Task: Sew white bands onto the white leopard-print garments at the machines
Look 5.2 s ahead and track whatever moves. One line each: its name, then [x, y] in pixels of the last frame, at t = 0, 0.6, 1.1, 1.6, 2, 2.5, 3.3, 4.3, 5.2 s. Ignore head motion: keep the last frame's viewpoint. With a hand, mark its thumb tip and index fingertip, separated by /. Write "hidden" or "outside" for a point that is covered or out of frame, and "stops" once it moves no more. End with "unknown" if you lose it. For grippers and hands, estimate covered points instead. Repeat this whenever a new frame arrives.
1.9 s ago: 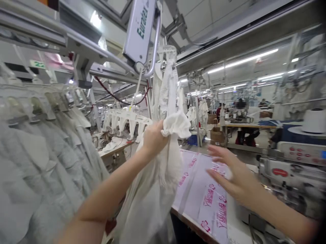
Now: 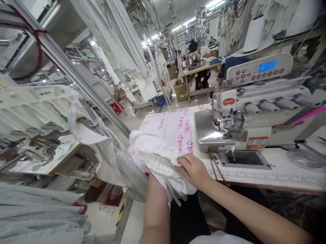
white leopard-print garment with elastic waistband: [160, 159] [164, 148] [168, 137] [170, 144] [178, 152] [185, 156] [171, 157] [188, 155] [198, 148]

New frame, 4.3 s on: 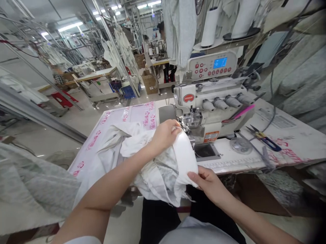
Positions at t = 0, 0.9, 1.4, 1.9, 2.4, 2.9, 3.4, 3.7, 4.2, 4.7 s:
white leopard-print garment with elastic waistband: [150, 163] [161, 153] [160, 154] [151, 160] [154, 185] [143, 169] [151, 167] [150, 158] [146, 152] [152, 182]
left hand: [180, 129]/[181, 129] [181, 116]/[183, 111] [176, 117]/[175, 111] [184, 192]/[181, 189] outside [168, 168]/[168, 174] [161, 147]/[156, 157] [160, 125]/[157, 133] [179, 159]/[179, 161] outside
right hand: [188, 174]/[188, 179] [190, 155]/[187, 158] [188, 146]/[194, 155] [194, 155]/[198, 162] outside outside [194, 209]/[201, 220] [190, 177]/[192, 184] [186, 149]/[189, 155] outside

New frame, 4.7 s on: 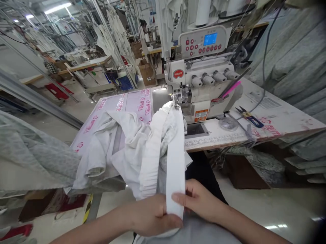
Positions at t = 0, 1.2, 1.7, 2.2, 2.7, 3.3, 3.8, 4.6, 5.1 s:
white leopard-print garment with elastic waistband: [143, 149] [138, 137] [133, 128] [137, 136] [140, 142] [139, 133] [140, 126] [145, 145] [151, 144]
left hand: [178, 225]/[181, 229] [137, 112]/[138, 116] [136, 92]/[136, 93] [175, 168]/[167, 177] [165, 143]/[166, 142] [144, 116]/[145, 123] [142, 94]/[137, 101] [172, 195]/[174, 205] [171, 186]/[176, 186]
right hand: [172, 199]/[179, 211] [177, 154]/[182, 164] [173, 126]/[177, 134] [173, 131]/[179, 139] [176, 182]/[183, 196] [176, 163]/[183, 176] [173, 127]/[179, 136] [173, 150]/[180, 157] [174, 179]/[179, 188]

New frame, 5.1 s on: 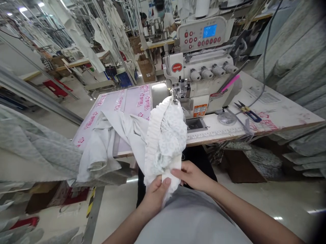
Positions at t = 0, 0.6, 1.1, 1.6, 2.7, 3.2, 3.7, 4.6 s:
white leopard-print garment with elastic waistband: [150, 139] [152, 140] [143, 135] [143, 133] [141, 116] [137, 118] [135, 121] [143, 130]
left hand: [170, 177]/[175, 178] [148, 138]/[153, 139] [101, 124]/[101, 116] [151, 122]/[150, 126] [141, 89]/[142, 87] [169, 117]/[166, 113] [170, 147]/[173, 144] [176, 204]/[178, 212]
right hand: [173, 171]/[178, 179] [180, 167]/[182, 178] [171, 168]/[181, 178] [172, 167]/[181, 176] [170, 117]/[174, 127] [191, 94]/[183, 106] [171, 117]/[176, 127] [174, 171]/[174, 178]

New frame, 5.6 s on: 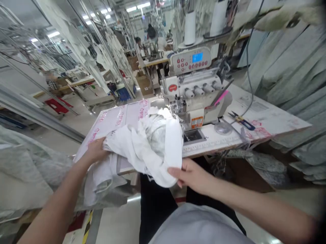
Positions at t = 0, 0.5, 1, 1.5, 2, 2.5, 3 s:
white leopard-print garment with elastic waistband: [143, 148] [145, 150] [141, 140] [145, 139] [143, 131] [138, 131] [147, 149]
left hand: [111, 146]/[108, 138] [133, 139]/[133, 136] [156, 137]/[154, 139] [142, 132]/[141, 138] [140, 115]/[140, 119] [169, 147]/[165, 148] unknown
right hand: [169, 169]/[175, 181] [179, 173]/[183, 185] [176, 171]/[180, 183] [174, 171]/[183, 183] [173, 146]/[180, 157] [172, 129]/[177, 137] [178, 193]/[186, 206]

